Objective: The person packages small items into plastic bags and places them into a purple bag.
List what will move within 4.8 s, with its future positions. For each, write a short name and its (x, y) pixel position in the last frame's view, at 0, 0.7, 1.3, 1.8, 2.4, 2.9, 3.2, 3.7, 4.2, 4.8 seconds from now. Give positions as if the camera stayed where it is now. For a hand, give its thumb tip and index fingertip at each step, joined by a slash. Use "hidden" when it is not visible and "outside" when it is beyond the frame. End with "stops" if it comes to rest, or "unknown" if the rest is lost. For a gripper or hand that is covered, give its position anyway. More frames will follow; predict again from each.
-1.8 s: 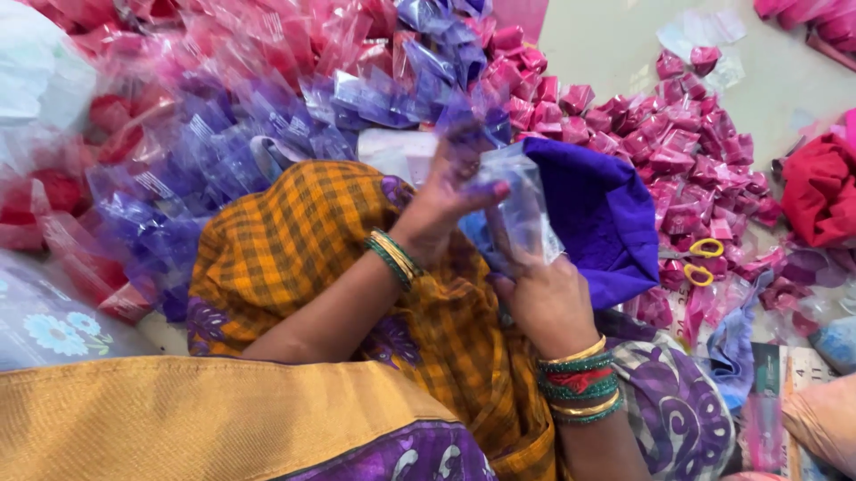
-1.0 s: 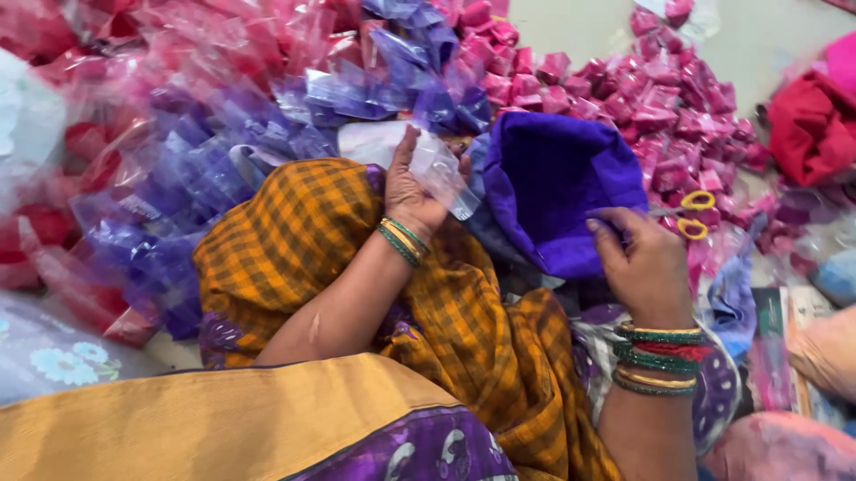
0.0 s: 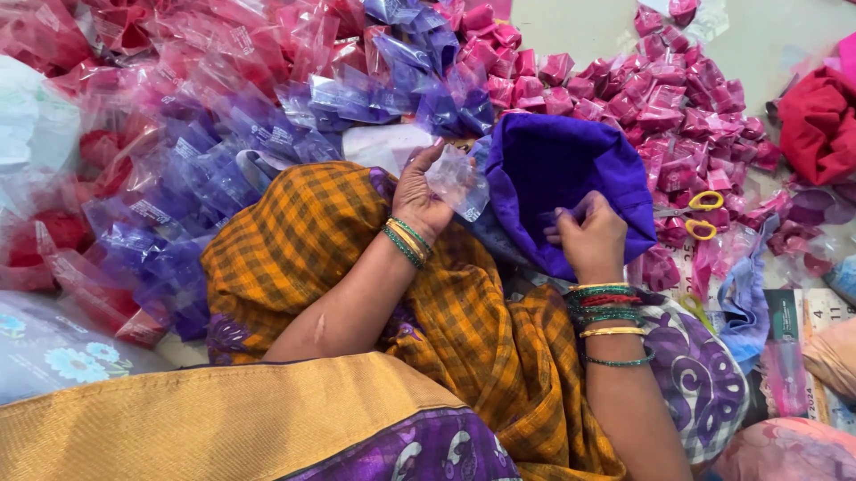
metal spoon: hidden (570, 190) (546, 203) (507, 196) (554, 219) (548, 187) (560, 187) (544, 198) (514, 192) (555, 217)
left hand: (437, 142)/(442, 145) (432, 141)/(415, 136) (428, 139)/(418, 147) (429, 139)/(415, 147) (421, 143)/(426, 141) (425, 143)/(434, 142) (427, 141)/(441, 143) (423, 138)/(432, 144) (424, 140)/(428, 145) (420, 141)/(423, 144)
right hand: (561, 206)/(570, 216) (609, 199)/(623, 215) (604, 209)/(615, 221) (534, 196)/(544, 207) (581, 208)/(592, 216) (578, 192)/(590, 204) (594, 201)/(608, 212) (597, 208)/(608, 219) (551, 197)/(563, 208) (585, 213)/(597, 219)

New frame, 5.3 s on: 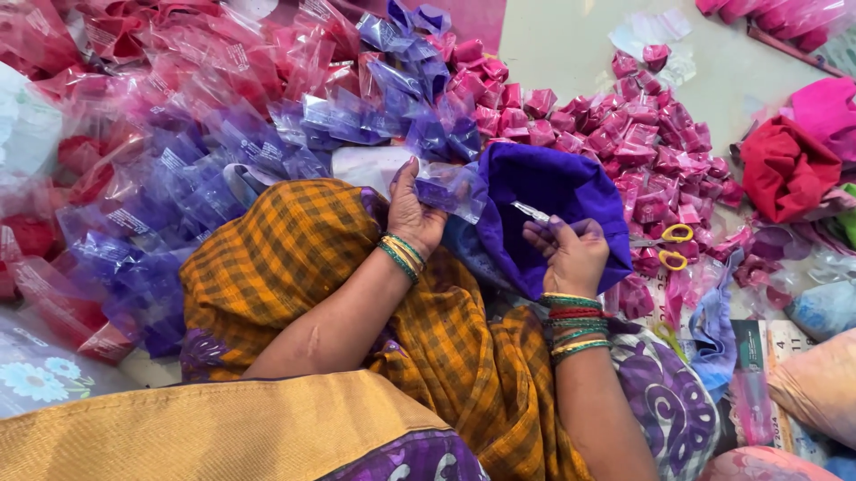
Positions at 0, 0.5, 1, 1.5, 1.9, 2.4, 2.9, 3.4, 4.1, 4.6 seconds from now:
metal spoon: (532, 212) (548, 213) (522, 211) (551, 197) (525, 238) (538, 211) (554, 214) (526, 210) (539, 240) (524, 222)
left hand: (410, 158)/(415, 160) (413, 157)/(435, 158) (416, 158)/(433, 158) (415, 162)/(432, 160) (419, 165)/(433, 162) (420, 162)/(443, 161) stops
right hand: (557, 217)/(571, 229) (585, 226)/(600, 238) (561, 217)/(573, 228) (556, 226)/(559, 234) (531, 228)/(542, 235) (567, 221)/(581, 232) (603, 232)/(610, 239) (570, 224)/(580, 230) (563, 236)/(573, 243) (542, 223)/(554, 234)

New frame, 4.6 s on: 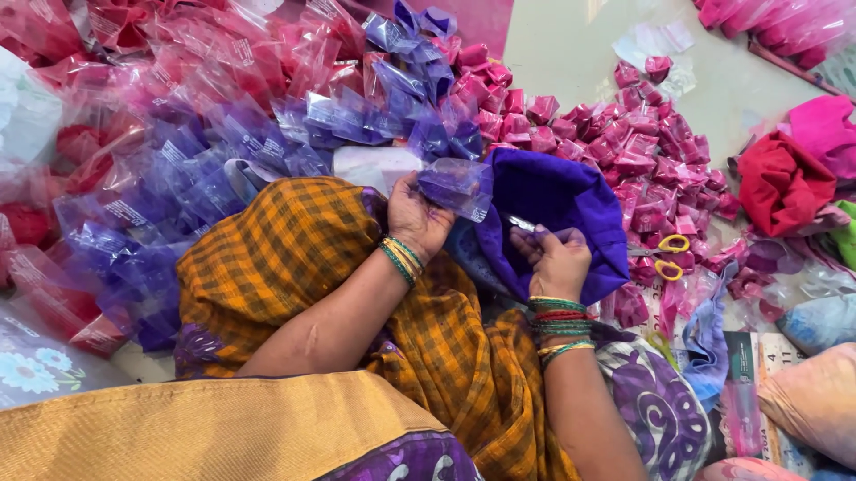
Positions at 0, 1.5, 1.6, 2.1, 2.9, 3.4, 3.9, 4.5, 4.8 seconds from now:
small clear plastic pouch: (455, 187) (466, 193) (472, 193) (488, 210) (501, 192) (490, 182) (473, 159) (468, 173) (456, 165)
metal spoon: (524, 224) (492, 209) (507, 200) (517, 218) (537, 206) (551, 197) (585, 202) (538, 237) (531, 246)
left hand: (414, 169)/(445, 162) (419, 151)/(450, 146) (422, 147)/(447, 148) (461, 179)/(475, 178) (463, 179)/(484, 188) (451, 171)/(475, 174) (428, 165)/(469, 164) (410, 160)/(463, 169) (406, 162)/(463, 180)
right hand: (542, 225)/(554, 237) (494, 215)/(497, 220) (523, 209)/(525, 210) (528, 207)/(542, 220) (542, 226)/(552, 238) (583, 216)/(596, 230) (626, 226)/(644, 233) (566, 227)/(576, 239) (542, 232)/(554, 240)

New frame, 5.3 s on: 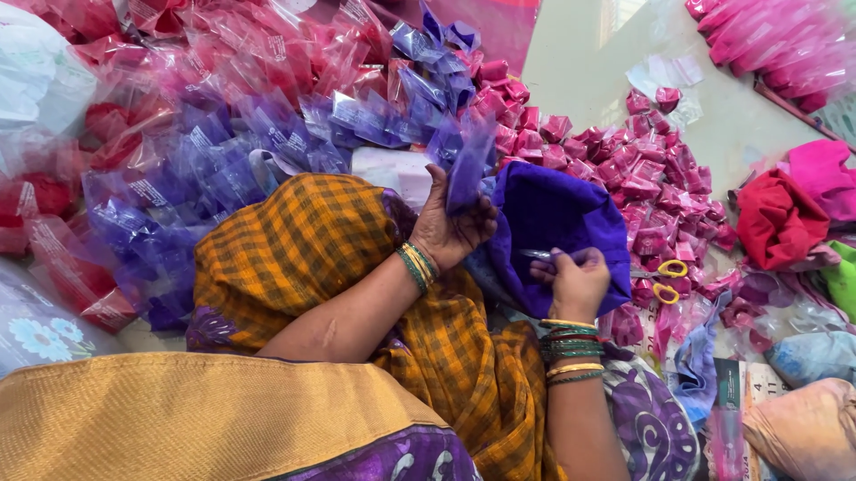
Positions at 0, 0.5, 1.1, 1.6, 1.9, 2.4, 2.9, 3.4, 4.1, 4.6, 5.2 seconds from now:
small clear plastic pouch: (469, 166) (503, 200) (522, 221) (520, 227) (509, 207) (472, 204) (511, 222) (512, 239) (512, 226) (511, 257) (507, 262)
metal spoon: (538, 254) (582, 247) (587, 244) (576, 249) (557, 232) hidden hidden hidden hidden hidden hidden
left hand: (428, 165)/(475, 191) (446, 178)/(489, 201) (453, 182)/(491, 210) (449, 183)/(488, 206) (448, 177)/(485, 202) (438, 176)/(478, 205) (472, 191)/(508, 205) (502, 272)/(524, 237) (507, 265)/(514, 226) (508, 260)/(516, 251) (500, 262)/(492, 249)
right hand: (557, 247)/(570, 253) (628, 263)/(643, 274) (654, 273)/(657, 275) (627, 259)/(640, 272) (578, 272)/(590, 280) (533, 292)/(535, 264) (539, 240)/(546, 244) (564, 237)/(567, 225) (600, 248)/(592, 208) (543, 233)/(542, 227) (567, 248)/(558, 235)

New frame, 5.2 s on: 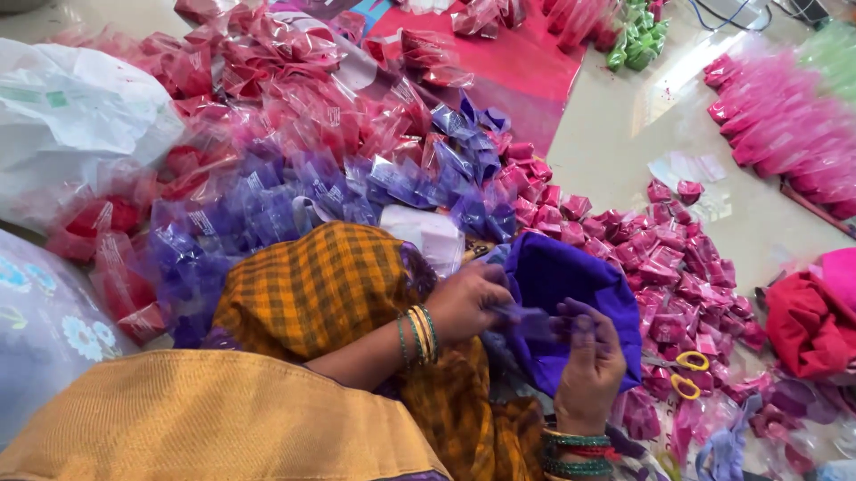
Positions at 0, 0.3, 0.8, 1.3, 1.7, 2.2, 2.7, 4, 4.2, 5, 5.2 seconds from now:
small clear plastic pouch: (524, 322) (483, 204) (500, 195) (493, 207) stops
small clear plastic pouch: hidden hidden hidden hidden hidden hidden (416, 219) (497, 310) (498, 307) (498, 299) (492, 313)
left hand: (517, 326)/(510, 312) (461, 220)/(460, 203) (495, 200)/(494, 190) (410, 262)/(413, 251) (418, 266)/(415, 260) (418, 275)/(417, 267) (425, 257)/(428, 250) (500, 299)/(487, 298) (496, 296)/(495, 287) (496, 286)/(495, 285) (494, 298)/(495, 288)
right hand: (584, 318)/(575, 304) (592, 306)/(586, 301) (589, 302)/(583, 299) (584, 299)/(578, 297) (570, 298)/(564, 296) (559, 293)/(555, 295) (545, 297)/(547, 296) (504, 309)/(504, 299) (507, 308)/(505, 285) (510, 339)/(497, 321) (490, 354)/(492, 336)

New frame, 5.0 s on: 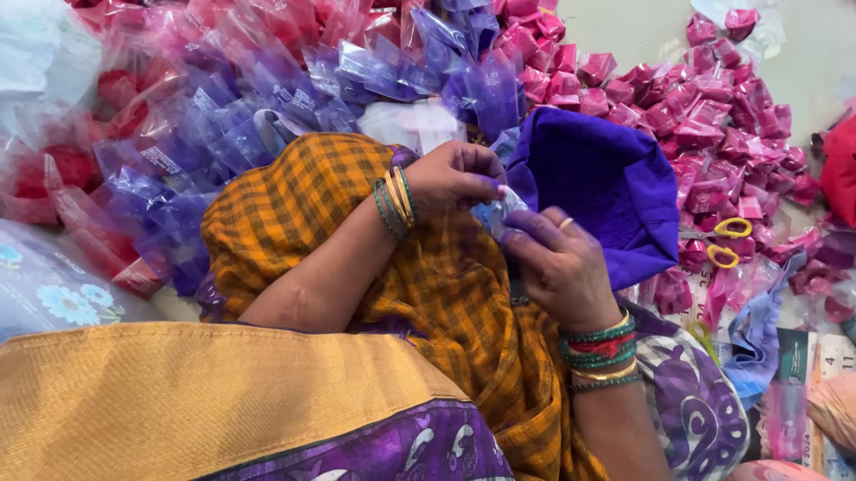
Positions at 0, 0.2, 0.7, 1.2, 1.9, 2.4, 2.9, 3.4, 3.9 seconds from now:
small clear plastic pouch: (506, 210) (499, 226) (537, 183) (501, 202) (474, 188) (476, 185) (487, 195) (485, 194) (502, 189)
left hand: (503, 195)/(501, 194) (501, 209)/(501, 197) (539, 215)/(532, 182) (459, 161)/(488, 105) (460, 132)/(460, 119) (470, 133)/(466, 127) (491, 156)/(490, 139) (462, 134)/(471, 149) (455, 131)/(497, 127)
right hand: (522, 252)/(505, 235) (501, 272)/(500, 253) (506, 239)/(519, 208) (466, 271)/(476, 206) (522, 240)/(495, 209) (488, 258)/(497, 203) (485, 261)/(471, 204) (482, 268)/(483, 215) (492, 242)/(519, 189)

